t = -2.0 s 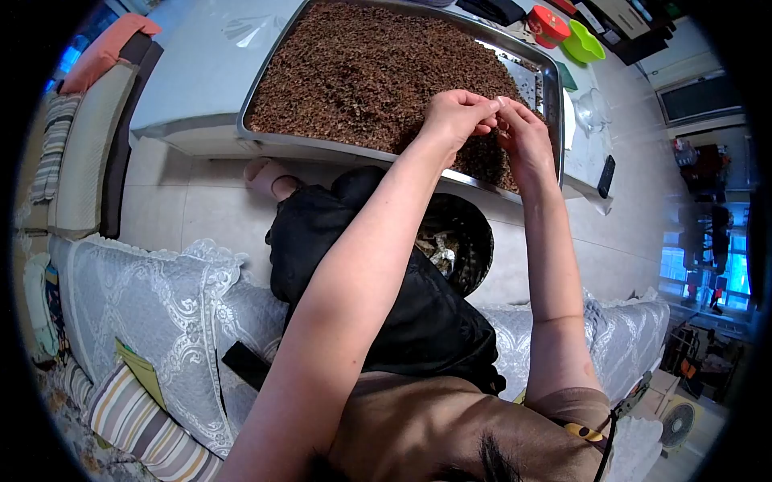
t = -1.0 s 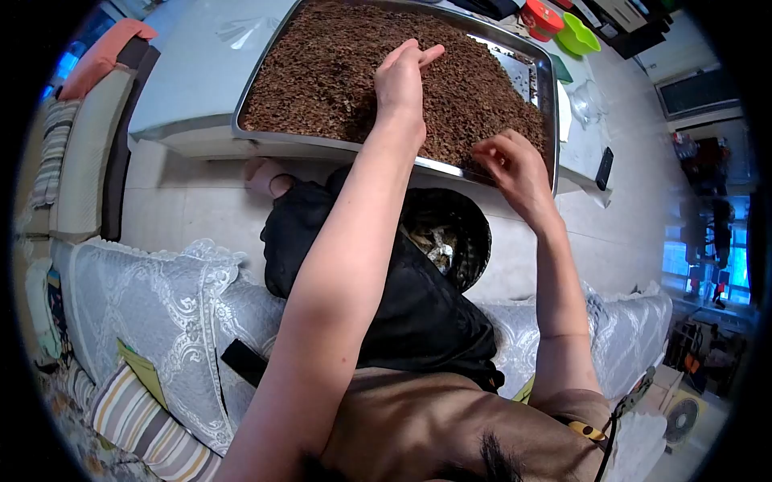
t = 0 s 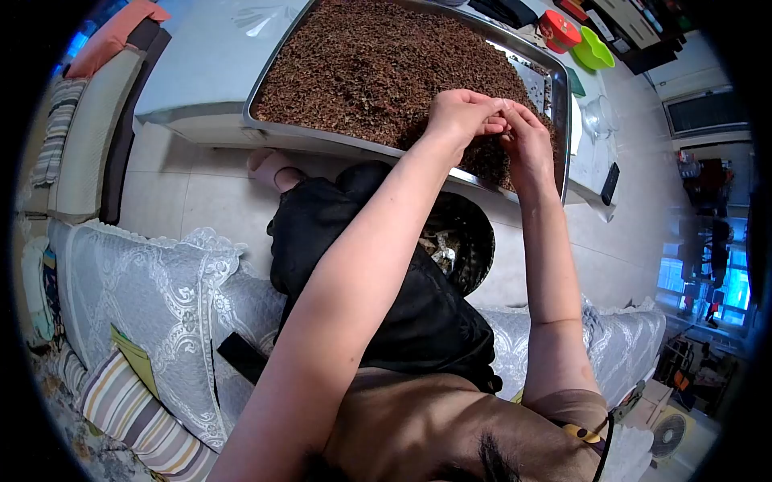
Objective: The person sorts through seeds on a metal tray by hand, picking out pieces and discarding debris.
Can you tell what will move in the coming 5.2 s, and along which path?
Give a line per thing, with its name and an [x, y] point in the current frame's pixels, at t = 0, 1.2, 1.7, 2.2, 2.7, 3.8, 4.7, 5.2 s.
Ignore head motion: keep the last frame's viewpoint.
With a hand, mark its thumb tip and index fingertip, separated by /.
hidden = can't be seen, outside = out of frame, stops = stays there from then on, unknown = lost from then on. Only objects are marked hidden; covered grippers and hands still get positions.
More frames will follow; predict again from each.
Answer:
small brown seed cluster: hidden hidden hidden hidden [513, 109] [503, 113] [501, 112] [466, 114]
left hand: [500, 102]/[499, 106] [477, 95]/[480, 92] [465, 75]/[469, 71] [450, 65]/[448, 57] [511, 108]/[506, 108] [495, 98]/[497, 106] [495, 105]/[497, 112] [463, 90]/[484, 91]
right hand: [506, 103]/[500, 102] [537, 112]/[528, 109] [512, 200]/[517, 197] [484, 141]/[483, 134] [515, 111]/[508, 110] [516, 108]/[514, 101] [507, 113]/[503, 110] [517, 114]/[510, 105]

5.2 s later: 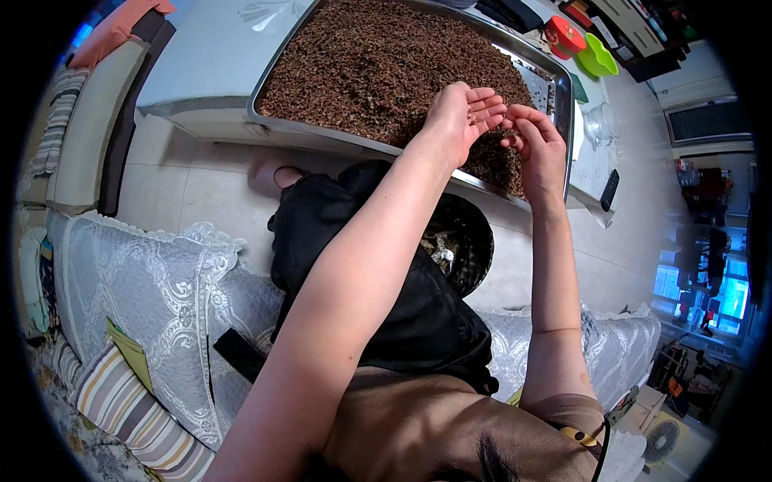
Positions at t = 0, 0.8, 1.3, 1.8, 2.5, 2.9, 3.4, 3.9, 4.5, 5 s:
small brown seed cluster: [472, 117] [480, 118] [503, 119] [512, 118] [518, 118] [486, 118] [492, 114] [495, 121] [522, 108] hidden
left hand: [469, 93]/[490, 94] [477, 88]/[501, 96] [504, 110]/[503, 115] [490, 100]/[496, 108] [516, 108]/[519, 120] [496, 94]/[503, 103] [478, 83]/[506, 85] [490, 84]/[511, 99] [519, 102]/[519, 118] [482, 101]/[489, 98]
right hand: [522, 118]/[515, 109] [489, 124]/[494, 119] [504, 124]/[508, 121] [522, 118]/[518, 114] [522, 112]/[516, 110] [542, 126]/[535, 128] [509, 218]/[518, 213] [502, 128]/[511, 126] [529, 109]/[521, 105] [513, 238]/[516, 229]

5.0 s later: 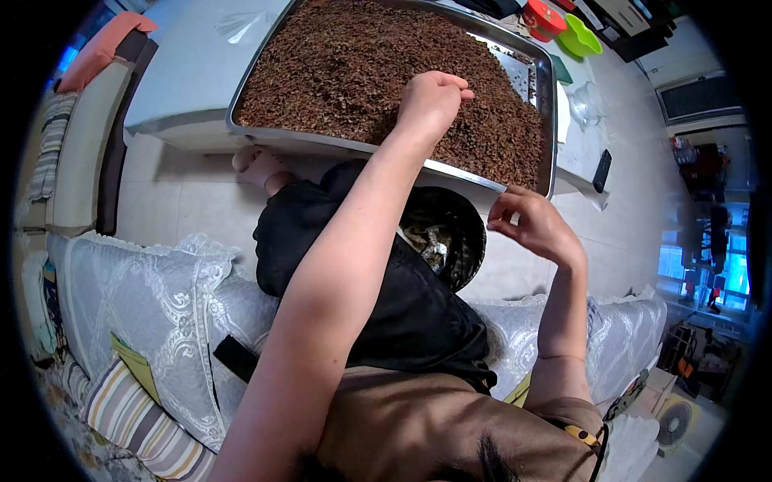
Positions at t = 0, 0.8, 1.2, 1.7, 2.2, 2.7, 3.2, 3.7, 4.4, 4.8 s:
small brown seed cluster: hidden [474, 104] [512, 92] [499, 93] [500, 94] [487, 97] [492, 91] [504, 91] [475, 102] hidden
left hand: [452, 89]/[460, 85] [415, 60]/[410, 54] [432, 80]/[428, 73] [495, 97]/[491, 104] [477, 90]/[483, 95] [480, 86]/[481, 98] [490, 92]/[489, 108] [486, 99]/[489, 106] [449, 76]/[475, 82] [457, 65]/[472, 86]
right hand: [497, 226]/[499, 217] [478, 108]/[480, 102] [519, 97]/[515, 91] [498, 91]/[501, 94] [509, 85]/[503, 84] [496, 91]/[494, 92] [496, 87]/[499, 86] [513, 88]/[510, 87] [484, 103]/[481, 107] [481, 108]/[481, 104]

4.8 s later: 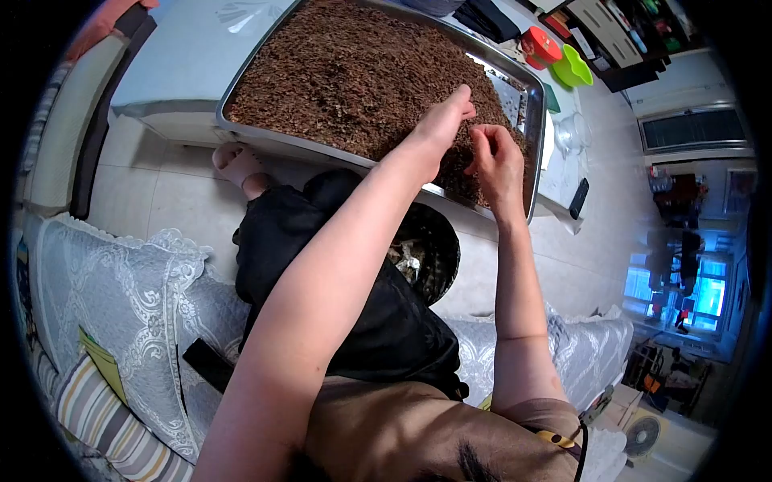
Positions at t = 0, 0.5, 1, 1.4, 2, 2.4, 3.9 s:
left hand: [461, 88]/[469, 109] [429, 78]/[428, 82] [411, 89]/[407, 76] [416, 85]/[417, 73] [474, 118]/[473, 118] [480, 121]/[480, 125] [456, 99]/[460, 97]
right hand: [476, 133]/[476, 128] [471, 217]/[467, 223] [457, 166]/[461, 161] [450, 140]/[452, 137] [480, 123]/[472, 131] [492, 121]/[482, 126] [476, 211]/[478, 207]

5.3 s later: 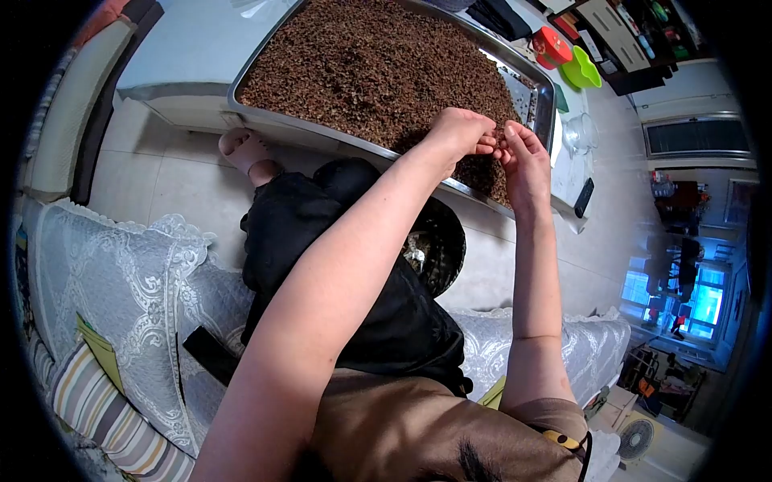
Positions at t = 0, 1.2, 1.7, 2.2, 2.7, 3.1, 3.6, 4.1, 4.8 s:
small brown seed cluster: [499, 130] [497, 127] [497, 121] [503, 121] [471, 126] [470, 121] [475, 126] [494, 115] [502, 123]
left hand: [498, 124]/[496, 128] [493, 120]/[493, 129] [493, 115]/[493, 129] [499, 122]/[500, 135] [476, 106]/[491, 111] [462, 94]/[487, 98] [466, 95]/[491, 102] [490, 104]/[503, 115] [502, 126]/[506, 135]
right hand: [510, 128]/[507, 124] [510, 126]/[508, 123] [508, 126]/[502, 118] [508, 123]/[507, 113] [528, 122]/[514, 113] [521, 126]/[508, 125] [489, 176]/[490, 167] [501, 117]/[497, 114] [511, 115]/[501, 113]

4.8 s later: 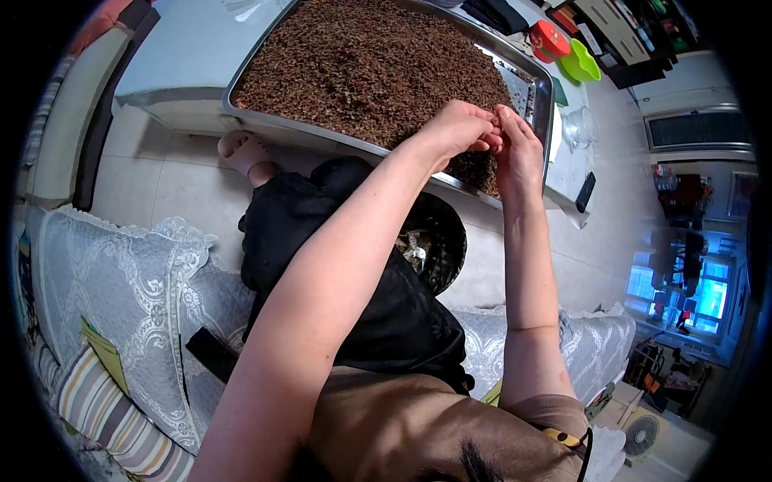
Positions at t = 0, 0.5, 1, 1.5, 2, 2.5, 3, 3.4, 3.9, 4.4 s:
small brown seed cluster: hidden hidden hidden hidden hidden [461, 96] [466, 75] [485, 87] [497, 108] [505, 125]
left hand: [497, 120]/[502, 130] [499, 127]/[502, 136] [450, 86]/[474, 94] [457, 65]/[474, 79] [435, 82]/[441, 84] [503, 137]/[505, 134] [466, 105]/[470, 104] [478, 84]/[477, 85] [495, 101]/[498, 110] [483, 124]/[479, 124]
right hand: [506, 110]/[496, 108] [511, 111]/[502, 109] [514, 161]/[507, 158] [501, 189]/[506, 187] [482, 142]/[486, 127] [467, 99]/[472, 93] [476, 66]/[469, 72] [494, 91]/[486, 92] [515, 115]/[508, 106] [532, 126]/[524, 124]

